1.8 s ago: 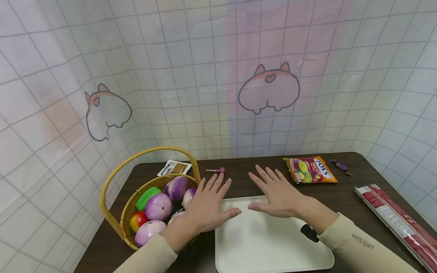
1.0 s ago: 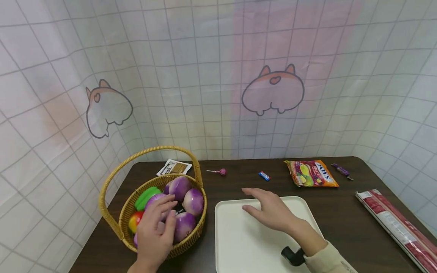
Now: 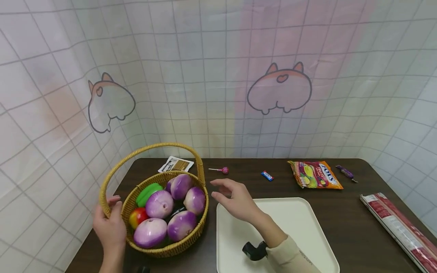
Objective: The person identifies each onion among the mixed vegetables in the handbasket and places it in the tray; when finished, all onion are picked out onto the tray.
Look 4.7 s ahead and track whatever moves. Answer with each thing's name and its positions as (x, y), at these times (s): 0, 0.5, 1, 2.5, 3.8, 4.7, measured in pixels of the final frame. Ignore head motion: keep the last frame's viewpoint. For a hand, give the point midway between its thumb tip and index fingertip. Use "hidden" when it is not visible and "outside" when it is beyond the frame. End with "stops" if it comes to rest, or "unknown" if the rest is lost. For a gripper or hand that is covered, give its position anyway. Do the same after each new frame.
white and purple onion: (195, 200) (196, 200) (196, 201) (201, 200) (223, 188) (242, 188)
left hand: (123, 196) (129, 202) (130, 204) stops
right hand: (211, 187) (197, 195) (196, 195) (198, 193) (219, 185) (237, 184)

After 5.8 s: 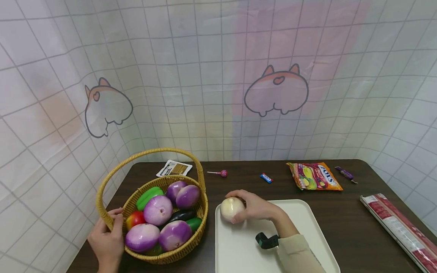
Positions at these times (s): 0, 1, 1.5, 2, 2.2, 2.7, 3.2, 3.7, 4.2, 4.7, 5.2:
right hand: (229, 205) (227, 206) (227, 206) (228, 202) (229, 195) (223, 186) (201, 197) (179, 219) (172, 230) (171, 229) (175, 224)

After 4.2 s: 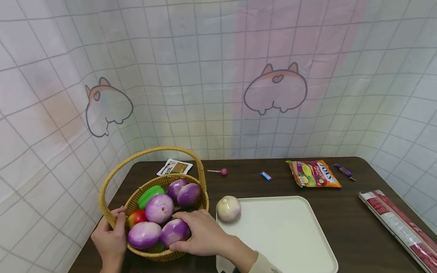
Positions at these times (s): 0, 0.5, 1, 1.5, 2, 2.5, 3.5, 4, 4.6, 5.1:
white and purple onion: (175, 233) (175, 233) (181, 227) (196, 220) (214, 216) (241, 206) (275, 186) (273, 195) (262, 205) (258, 208)
right hand: (174, 227) (172, 227) (177, 221) (191, 217) (209, 212) (234, 199) (268, 181) (268, 190) (258, 200) (255, 202)

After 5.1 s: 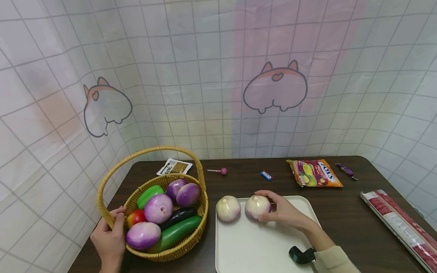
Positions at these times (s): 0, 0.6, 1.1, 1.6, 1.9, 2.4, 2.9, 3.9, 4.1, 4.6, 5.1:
right hand: (255, 202) (254, 203) (254, 203) (255, 203) (255, 203) (259, 194) (260, 186) (187, 215) (176, 214) (157, 219) (149, 224)

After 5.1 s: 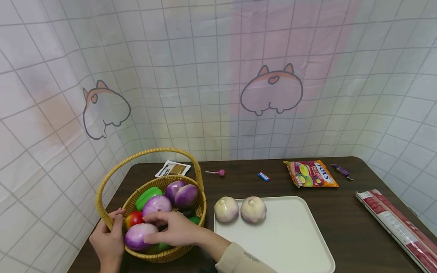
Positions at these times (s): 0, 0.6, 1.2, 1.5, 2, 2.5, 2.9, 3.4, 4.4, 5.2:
large purple onion: (141, 237) (142, 237) (144, 238) (144, 239) (146, 239) (156, 226) (168, 224) (191, 220) (233, 216) (272, 213)
right hand: (147, 225) (145, 231) (146, 231) (145, 232) (145, 234) (154, 217) (170, 216) (190, 215) (230, 211) (267, 209)

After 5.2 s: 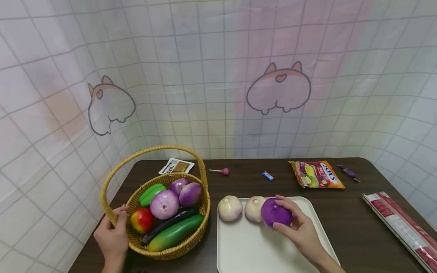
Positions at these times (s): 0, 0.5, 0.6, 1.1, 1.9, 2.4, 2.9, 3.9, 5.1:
large purple onion: (277, 213) (294, 206) (295, 206) (294, 208) (291, 209) stops
right hand: (271, 209) (290, 200) (290, 199) (290, 201) (288, 202) (288, 203) (287, 204) (290, 202) (225, 211)

